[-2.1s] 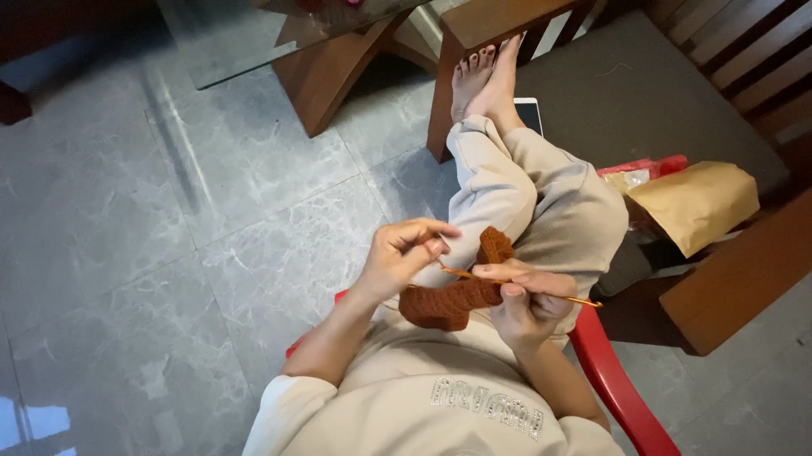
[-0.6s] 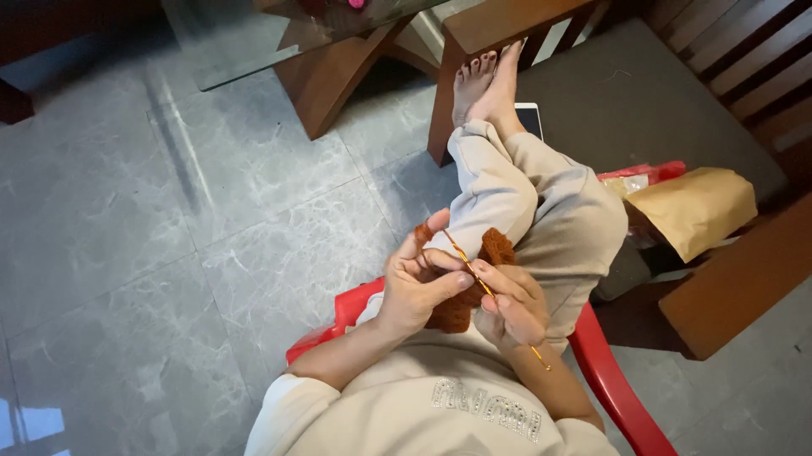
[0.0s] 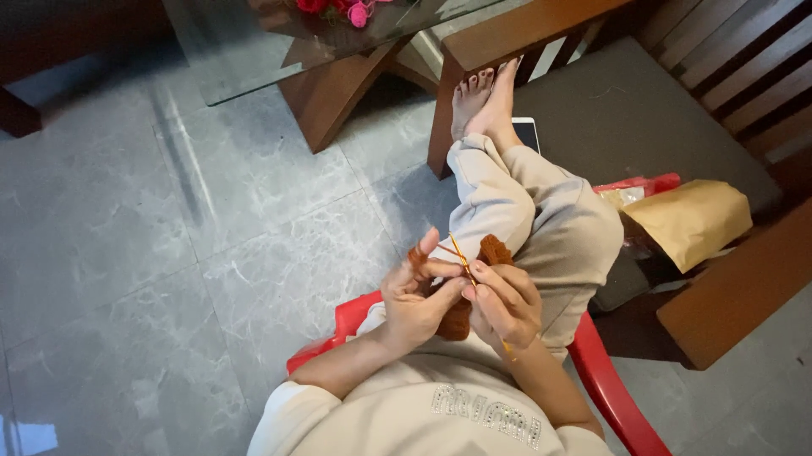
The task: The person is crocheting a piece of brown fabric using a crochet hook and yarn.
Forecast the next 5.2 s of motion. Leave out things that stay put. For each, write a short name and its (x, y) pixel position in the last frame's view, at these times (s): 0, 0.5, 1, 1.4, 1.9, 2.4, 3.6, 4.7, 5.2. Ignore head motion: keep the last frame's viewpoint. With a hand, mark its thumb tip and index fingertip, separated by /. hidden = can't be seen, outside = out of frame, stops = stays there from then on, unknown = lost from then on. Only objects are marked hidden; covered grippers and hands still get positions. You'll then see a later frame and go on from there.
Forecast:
orange crochet hook: (482, 296) (515, 297) (546, 299) (550, 270) (513, 251) (603, 228) (568, 273) (532, 261) (576, 297)
brown crocheted fabric: (467, 294) (465, 296) (465, 291) (462, 292) (460, 291) (508, 285) (497, 296) (490, 303) (477, 299)
left hand: (473, 286)/(437, 232) (467, 281)/(446, 226) (463, 278)/(458, 239) (460, 286)/(466, 257) (487, 271)/(471, 229) (536, 246)/(523, 239) (524, 252)/(509, 198) (513, 250)/(504, 210) (508, 268)/(501, 227)
right hand: (460, 289)/(473, 294) (495, 293)/(502, 285) (538, 304)/(544, 299) (529, 270)/(528, 283) (506, 242)/(515, 250) (630, 218)/(610, 226) (565, 285)/(557, 269) (524, 275)/(525, 262) (581, 309)/(569, 286)

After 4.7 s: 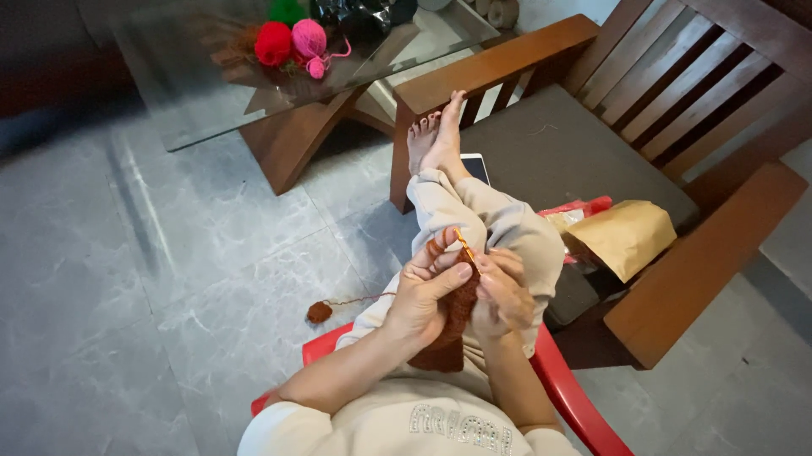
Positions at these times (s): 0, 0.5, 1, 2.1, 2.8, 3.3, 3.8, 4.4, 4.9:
orange crochet hook: (485, 277) (524, 306) (533, 294) (508, 310) (473, 303) (519, 309) (530, 305) (520, 279) (484, 300)
brown crocheted fabric: (452, 322) (439, 319) (435, 322) (439, 319) stops
left hand: (468, 270)/(457, 235) (465, 287)/(456, 250) (455, 304)/(463, 269) (457, 292)/(392, 219) (461, 306)/(378, 219) (455, 309)/(412, 218) (452, 310)/(421, 220) (464, 312)/(428, 221) (464, 308)/(426, 230)
right hand: (479, 291)/(479, 279) (529, 316)/(517, 297) (537, 298)/(526, 291) (486, 301)/(493, 299) (456, 316)/(465, 316) (499, 310)/(491, 302) (513, 304)/(502, 302) (501, 283)/(495, 287) (484, 312)/(483, 303)

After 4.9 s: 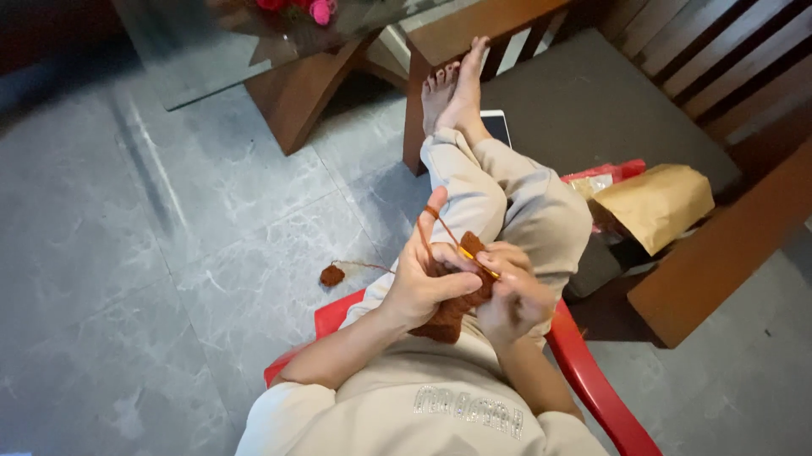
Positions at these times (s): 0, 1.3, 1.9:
orange crochet hook: (500, 279) (537, 242) (599, 241)
brown crocheted fabric: (454, 299) (453, 300) (482, 281)
left hand: (478, 285)/(439, 198) (480, 287)/(467, 199) (531, 222)/(552, 178)
right hand: (500, 292)/(499, 281) (510, 247)/(516, 256) (539, 233)/(565, 218)

